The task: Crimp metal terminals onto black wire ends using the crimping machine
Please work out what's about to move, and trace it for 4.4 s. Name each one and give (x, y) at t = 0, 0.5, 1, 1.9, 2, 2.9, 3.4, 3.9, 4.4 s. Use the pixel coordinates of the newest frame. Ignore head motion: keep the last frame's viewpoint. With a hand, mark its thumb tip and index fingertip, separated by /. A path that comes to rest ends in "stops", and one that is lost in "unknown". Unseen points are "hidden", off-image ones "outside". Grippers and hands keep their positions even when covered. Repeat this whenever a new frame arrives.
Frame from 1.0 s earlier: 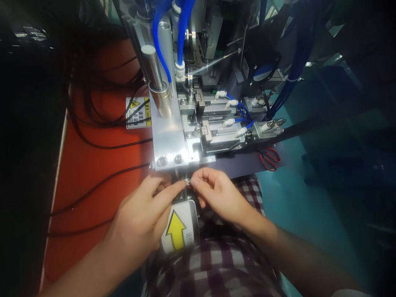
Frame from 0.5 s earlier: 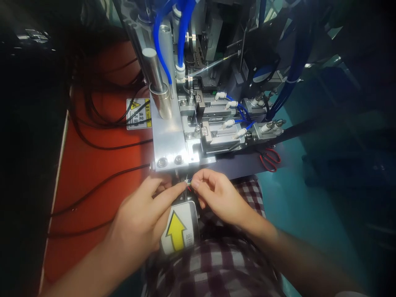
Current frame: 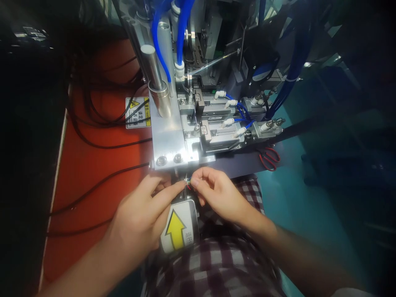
right hand: (190, 181)/(193, 188) (191, 180)/(193, 187) (191, 181)/(193, 186) (191, 179)/(193, 185) (191, 180)/(194, 186) (190, 178)/(192, 187) (190, 180)/(191, 186) (190, 178)/(193, 179) (191, 177)/(192, 182)

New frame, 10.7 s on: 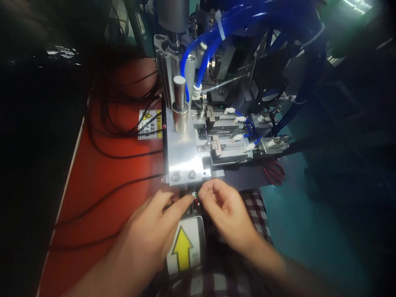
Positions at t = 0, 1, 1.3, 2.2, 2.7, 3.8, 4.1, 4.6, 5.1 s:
left hand: (171, 212)/(191, 198) (172, 212)/(190, 199) (171, 211)/(190, 199) (164, 219)/(187, 200) (163, 218)/(188, 199) (161, 220)/(186, 200) (166, 215)/(186, 200) (163, 218)/(186, 200) (163, 220)/(185, 200)

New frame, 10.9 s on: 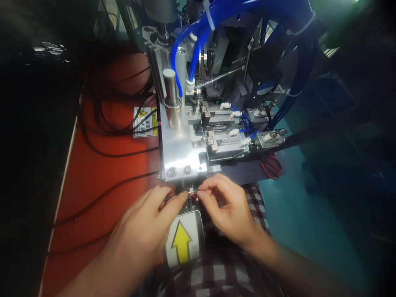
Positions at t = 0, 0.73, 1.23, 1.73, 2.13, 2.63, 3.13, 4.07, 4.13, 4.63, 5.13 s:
right hand: (202, 192)/(200, 195) (202, 192)/(201, 195) (202, 192)/(202, 198) (202, 192)/(200, 198) (202, 190)/(201, 196) (202, 188)/(200, 195) (201, 191)/(200, 198) (198, 190)/(199, 197) (198, 190)/(198, 197) (195, 186)/(198, 194) (198, 199)/(199, 202)

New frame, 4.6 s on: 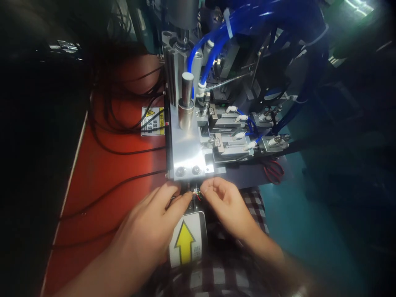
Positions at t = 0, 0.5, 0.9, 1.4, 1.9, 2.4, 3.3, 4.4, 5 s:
right hand: (200, 187)/(202, 194) (203, 200)/(203, 203) (206, 190)/(205, 195) (204, 188)/(206, 197) (203, 189)/(205, 198) (199, 189)/(204, 195) (204, 187)/(203, 192) (209, 186)/(204, 188) (204, 188)/(203, 196)

